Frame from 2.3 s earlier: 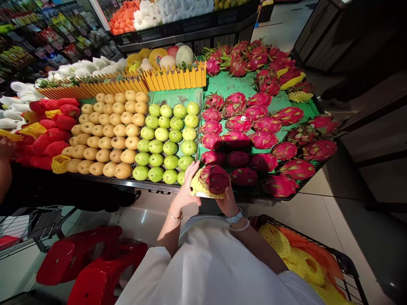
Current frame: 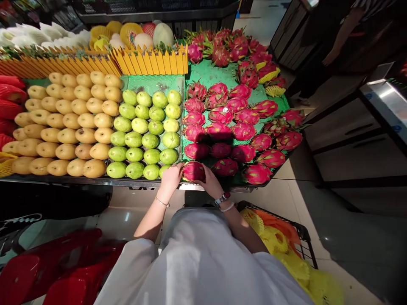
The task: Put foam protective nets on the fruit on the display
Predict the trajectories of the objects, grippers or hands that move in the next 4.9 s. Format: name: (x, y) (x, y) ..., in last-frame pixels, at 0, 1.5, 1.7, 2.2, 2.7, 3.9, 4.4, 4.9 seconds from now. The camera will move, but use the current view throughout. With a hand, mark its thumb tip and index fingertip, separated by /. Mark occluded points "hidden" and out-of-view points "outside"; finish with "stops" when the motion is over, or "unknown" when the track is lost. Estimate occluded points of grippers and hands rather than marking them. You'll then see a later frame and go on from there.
yellow foam net: (193, 181) (197, 161) stops
yellow foam net: hidden (228, 208) (199, 190) (195, 192) (192, 196) (199, 169) (194, 164) (193, 159)
left hand: (185, 168)/(187, 161) (212, 214)/(219, 196) (187, 186)/(190, 180) (172, 192)/(183, 179) (181, 190)/(180, 189) (187, 169)/(187, 154) (181, 163)/(190, 157) (172, 149)/(187, 150)
right hand: (195, 178)/(201, 163) (237, 217)/(235, 203) (226, 203)/(226, 186) (214, 188)/(211, 181) (206, 190)/(203, 185) (209, 161)/(204, 159) (209, 154)/(202, 153) (225, 175)/(222, 159)

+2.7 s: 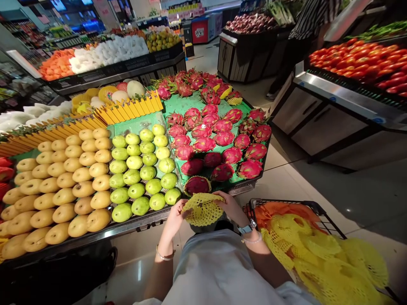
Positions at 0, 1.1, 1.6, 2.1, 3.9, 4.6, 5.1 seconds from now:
pink dragon fruit: (222, 173) (222, 173) (222, 173) (222, 173) (204, 178) (226, 179) (221, 179)
yellow foam net: (203, 209) (200, 187) (195, 184) (193, 179) (200, 188) (213, 181) (212, 182)
left hand: (192, 207)/(190, 207) (190, 185)/(185, 173) (183, 182)/(189, 174) (171, 172)/(184, 169) unknown
right hand: (214, 199)/(210, 196) (207, 172)/(201, 172) (204, 165)/(198, 168) (226, 181)/(217, 167) (208, 192)/(197, 163) (229, 187)/(220, 163) (225, 185)/(216, 170)

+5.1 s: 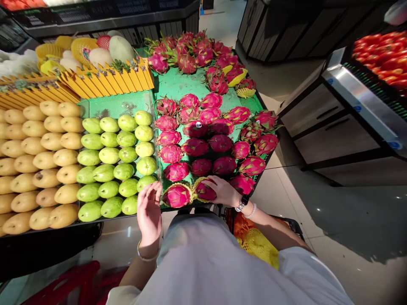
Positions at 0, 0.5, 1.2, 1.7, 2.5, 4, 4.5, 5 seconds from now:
yellow foam net: (196, 191) (195, 189) (208, 176) stops
pink dragon fruit: (170, 153) (170, 153) (170, 153) (170, 153) (170, 153) (168, 156) (166, 188) (164, 187)
yellow foam net: hidden hidden hidden hidden (201, 236) (161, 194) (156, 199) (163, 206)
left hand: (148, 196)/(150, 187) (170, 192)/(173, 191) (219, 197)/(223, 196) (226, 196)/(229, 195) (206, 212)/(212, 203) (146, 201)/(148, 189) (144, 192)/(156, 182) (154, 188)/(159, 179)
right hand: (207, 201)/(202, 182) (210, 200)/(203, 181) (252, 223)/(254, 221) (296, 249)/(306, 247) (215, 217)/(202, 203) (170, 167)/(166, 148) (169, 205)/(154, 177) (165, 202)/(156, 175)

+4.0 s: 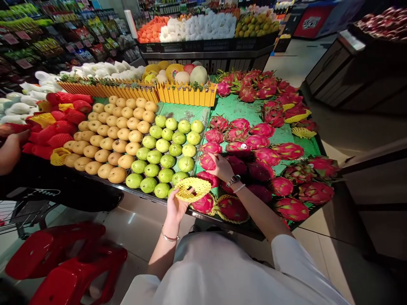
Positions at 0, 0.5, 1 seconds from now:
pink dragon fruit: (208, 161) (202, 184) (200, 183)
yellow foam net: (192, 189) (187, 191) (195, 198)
left hand: (180, 188)/(184, 180) (181, 180)/(192, 177) (190, 181)/(197, 175)
right hand: (206, 170)/(209, 153) (203, 198)/(199, 170) (202, 194)/(200, 170)

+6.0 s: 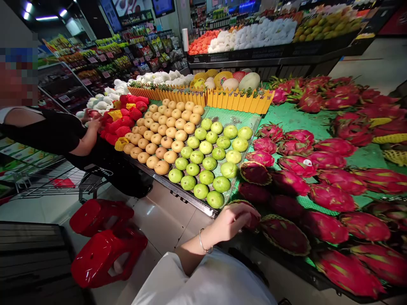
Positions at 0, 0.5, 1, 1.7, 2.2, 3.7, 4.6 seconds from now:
yellow foam net: hidden hidden (247, 202) (246, 208) (248, 215) (252, 233) (264, 218)
left hand: (251, 214)/(261, 219) (245, 222)/(249, 218) (222, 196)/(231, 186) (236, 198)/(233, 205) unknown

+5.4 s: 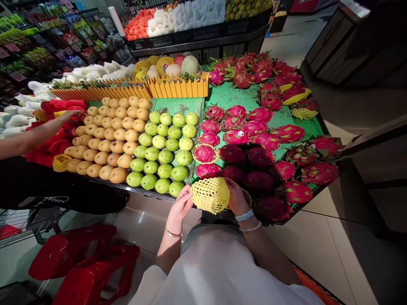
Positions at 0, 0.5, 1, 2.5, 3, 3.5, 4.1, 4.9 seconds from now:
yellow foam net: (211, 195) (199, 195) (212, 196) (207, 196) (206, 195) (196, 195) (176, 194) (176, 188)
left hand: (193, 191)/(191, 192) (174, 180)/(179, 180) (194, 200)/(200, 194) (192, 193)/(196, 181) (188, 190)/(196, 184) (179, 196)/(189, 182) (162, 197)/(167, 186) (163, 191)/(169, 181)
right hand: (223, 180)/(221, 180) (217, 187)/(208, 191) unknown

